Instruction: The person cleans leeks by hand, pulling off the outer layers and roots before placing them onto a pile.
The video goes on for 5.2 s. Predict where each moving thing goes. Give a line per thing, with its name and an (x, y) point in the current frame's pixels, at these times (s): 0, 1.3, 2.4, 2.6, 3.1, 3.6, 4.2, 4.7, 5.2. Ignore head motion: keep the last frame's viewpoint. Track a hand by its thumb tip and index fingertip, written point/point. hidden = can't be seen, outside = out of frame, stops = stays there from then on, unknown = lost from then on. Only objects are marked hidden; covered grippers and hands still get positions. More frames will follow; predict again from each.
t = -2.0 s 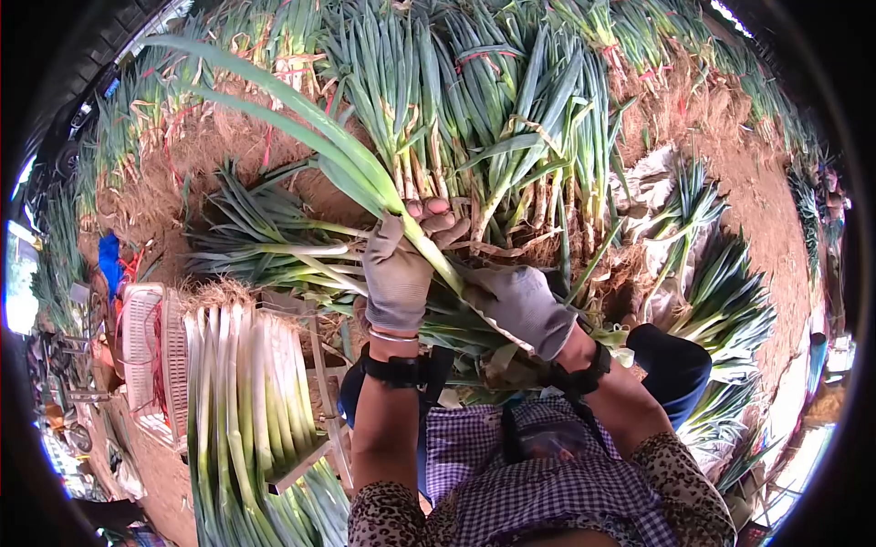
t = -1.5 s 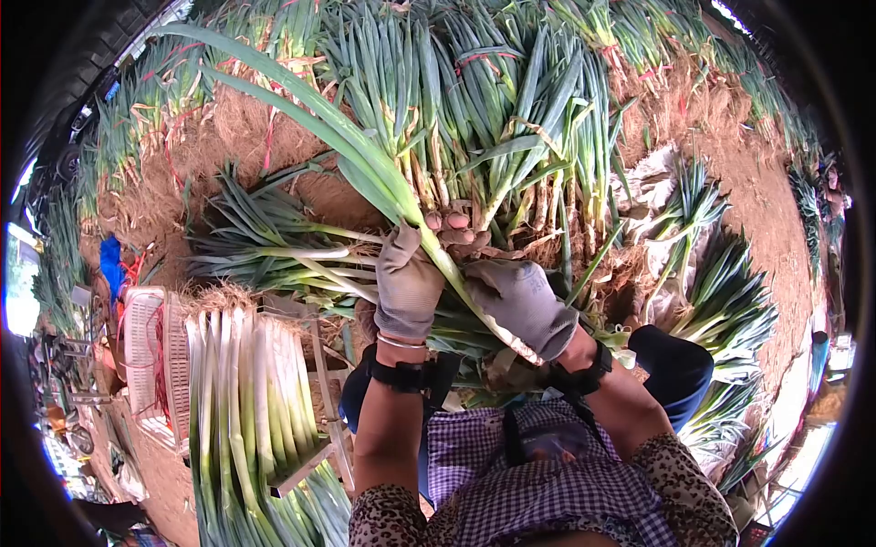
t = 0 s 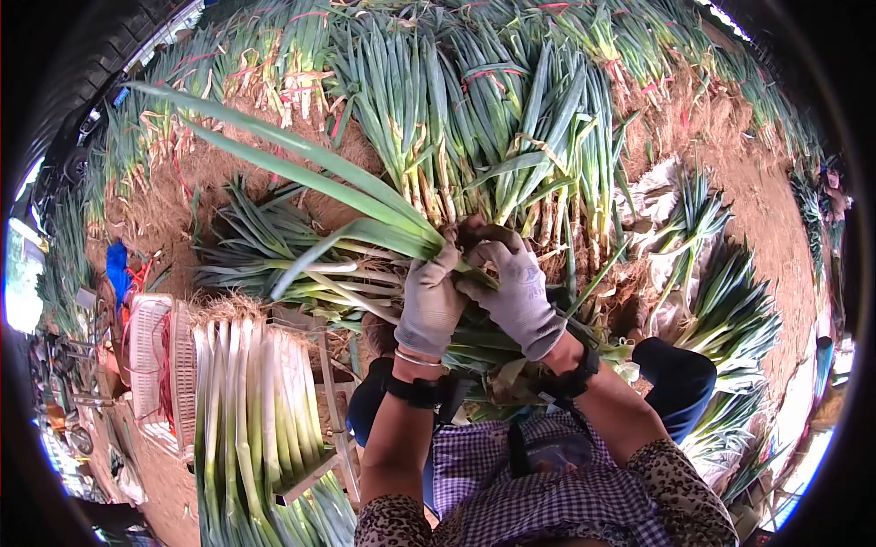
slender leek with a bent leaf: (431, 246) (437, 261) (420, 247) (439, 253) (445, 251) (429, 248) (405, 246) (393, 249) (377, 240)
left hand: (452, 243)/(467, 226) (467, 261)/(466, 252) (450, 251)/(440, 246) (459, 261)/(453, 247) (455, 268)/(457, 244) (437, 254)/(429, 234) (424, 235)/(410, 242) (411, 230)/(396, 238) (391, 236)/(386, 231)
right hand: (474, 281)/(484, 258) (483, 292)/(495, 266) (545, 285)/(546, 283) (489, 276)/(495, 258) (498, 277)/(494, 268) (522, 303)/(535, 274) (535, 282)/(538, 274) (567, 265)/(560, 270) (522, 316)/(530, 280)

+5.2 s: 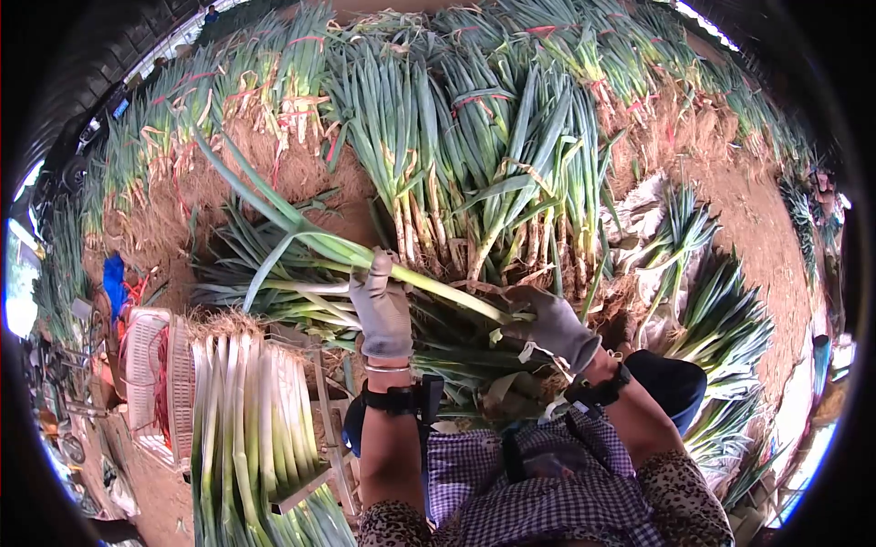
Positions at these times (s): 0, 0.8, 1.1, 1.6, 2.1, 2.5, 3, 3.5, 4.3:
slender leek with a bent leaf: (370, 260) (357, 259) (361, 266) (357, 266) (345, 272) (363, 263) (351, 250) (350, 252) (375, 250)
left hand: (382, 256)/(378, 252) (335, 259)/(363, 240) (337, 259)/(364, 243) (336, 261)/(359, 247) (326, 270)/(347, 256) (365, 269)/(380, 258) (370, 257)/(377, 250) (376, 255)/(377, 255) (409, 271)/(405, 270)
right hand: (506, 329)/(512, 296) (453, 330)/(457, 320) (460, 326)/(468, 305) (456, 334)/(470, 308) (519, 353)/(526, 336) (486, 349)/(491, 340) (486, 334)/(496, 309) (457, 320)/(469, 302) (467, 296)/(468, 300)

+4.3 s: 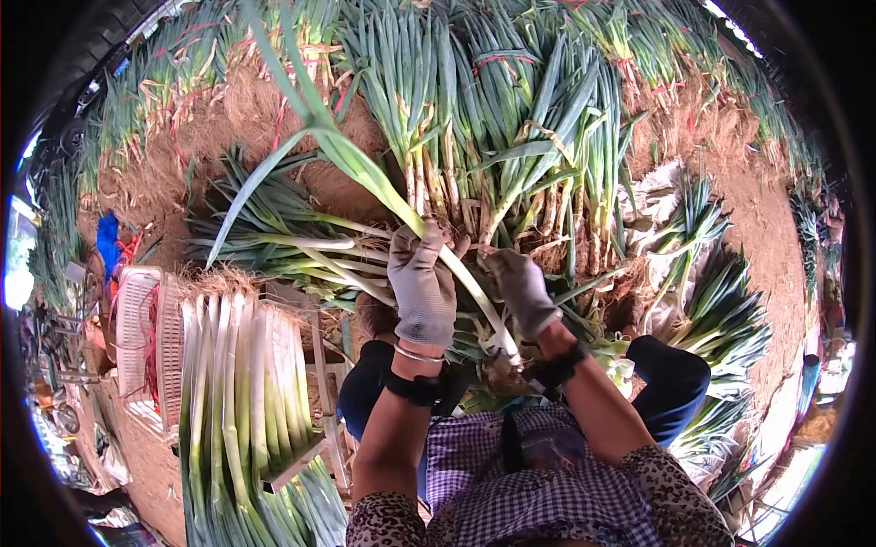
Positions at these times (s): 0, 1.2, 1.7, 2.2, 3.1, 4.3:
slender leek with a bent leaf: (394, 202) (354, 212) (383, 229) (354, 216) (390, 218) (408, 223)
left hand: (432, 230)/(427, 228) (362, 214)/(374, 207) (392, 216)/(383, 202) (379, 211)/(378, 200) (381, 211)/(382, 213) (378, 197)/(389, 198)
right hand: (489, 263)/(488, 267) (545, 316)/(522, 301) (582, 357)/(581, 334) (598, 342)/(592, 322) (588, 327)/(573, 343) (598, 322)/(593, 292)

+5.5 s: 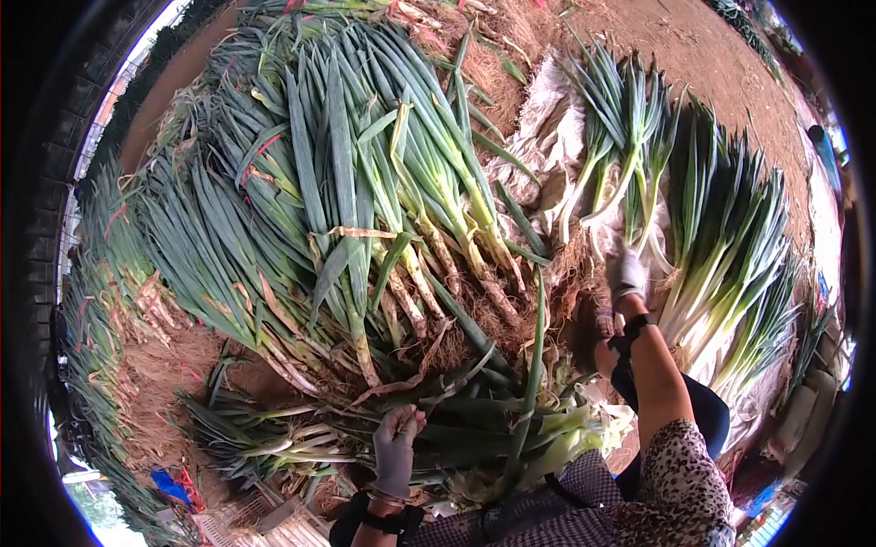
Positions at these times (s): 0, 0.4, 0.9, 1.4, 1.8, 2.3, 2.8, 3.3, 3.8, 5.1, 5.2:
thick leek with broad leaves: (463, 191) (468, 211) (425, 254) (407, 276) (411, 393) (411, 412) (248, 419) (267, 449) (266, 473) (300, 449) (309, 452)
left hand: (413, 417)/(416, 409) (405, 445)/(405, 436) (403, 460)/(396, 436) (455, 429)/(457, 408) (376, 431)/(403, 409) (398, 492)/(397, 471) (251, 510)/(237, 493) (274, 525)/(258, 514) (249, 497)/(249, 491) (266, 504)/(265, 484) (268, 507)/(269, 488)
right hand: (608, 256)/(614, 247) (505, 277)/(514, 265) (425, 386)/(425, 367) (408, 416)/(414, 407) outside/(492, 529) outside (406, 482)/(416, 474) (404, 500)/(412, 489) outside (368, 539)/(364, 514) (329, 539)/(329, 512)

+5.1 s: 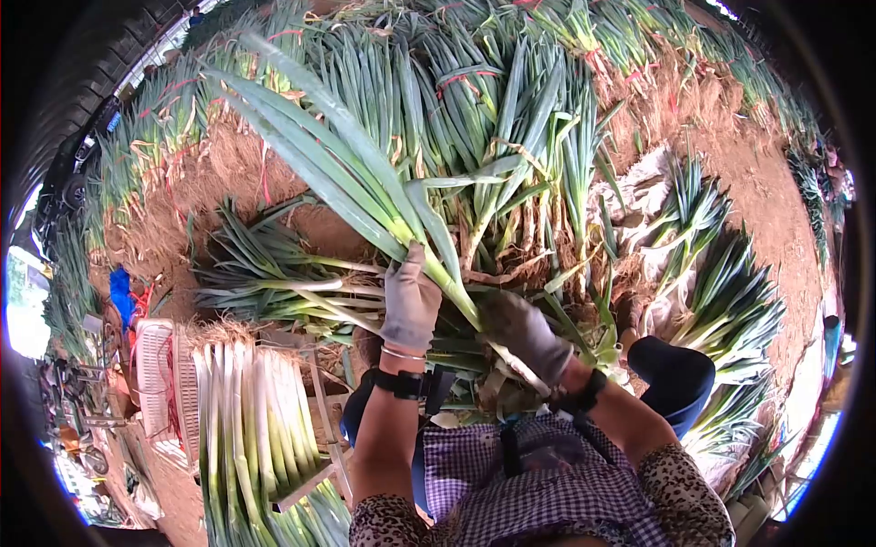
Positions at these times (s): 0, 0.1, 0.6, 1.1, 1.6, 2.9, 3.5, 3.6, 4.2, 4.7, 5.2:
thick leek with broad leaves: (420, 253) (426, 260) (380, 263) (397, 261) (395, 270) (343, 257) (337, 261) (348, 268) (363, 296) (381, 317) (383, 324)
left hand: (412, 246)/(420, 232) (413, 248)/(424, 235) (373, 251)/(385, 248) (411, 271)/(402, 250) (399, 267)/(381, 250) (363, 251)/(368, 252) (361, 279)/(370, 256) (376, 285)/(383, 259) (426, 309)/(423, 296) (454, 326)/(439, 322) (464, 340)/(442, 331)
right hand: (477, 335)/(486, 308) (456, 306)/(471, 281) (510, 367)/(509, 347) (450, 313)/(449, 286) (446, 320)/(449, 305) (545, 366)/(535, 328) (561, 355)/(562, 335) (534, 333)/(535, 310) (563, 272)/(565, 255) (542, 259)/(544, 232) (555, 258)/(561, 231)

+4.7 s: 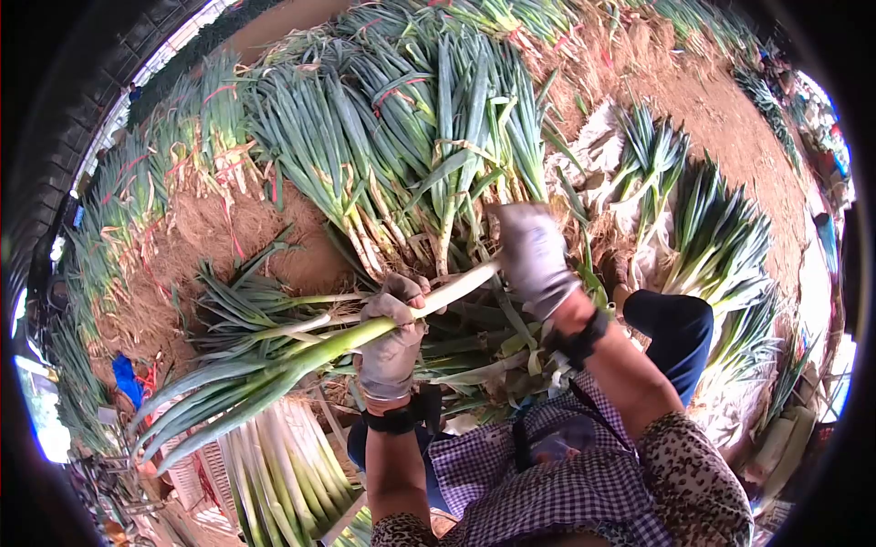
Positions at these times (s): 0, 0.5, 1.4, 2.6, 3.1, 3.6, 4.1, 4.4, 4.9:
thick leek with broad leaves: (359, 335) (362, 342) (354, 314) (376, 505) (385, 497) (376, 496) (383, 416) (378, 370) (547, 140)
left hand: (424, 325)/(410, 326) (440, 337)/(416, 334) (398, 309)/(384, 297) (428, 456)/(412, 461) (435, 454)/(422, 456) (429, 449)/(416, 452) (438, 385)/(420, 377) (436, 342)/(422, 339) (615, 189)/(610, 177)
right hand: (501, 242)/(494, 215) (514, 237)/(512, 210) (510, 276)/(509, 260) (493, 293)/(479, 275) (423, 368)/(399, 348) (480, 321)/(466, 300) (512, 313)/(522, 285) (569, 267)/(566, 243) (566, 281)/(562, 286)

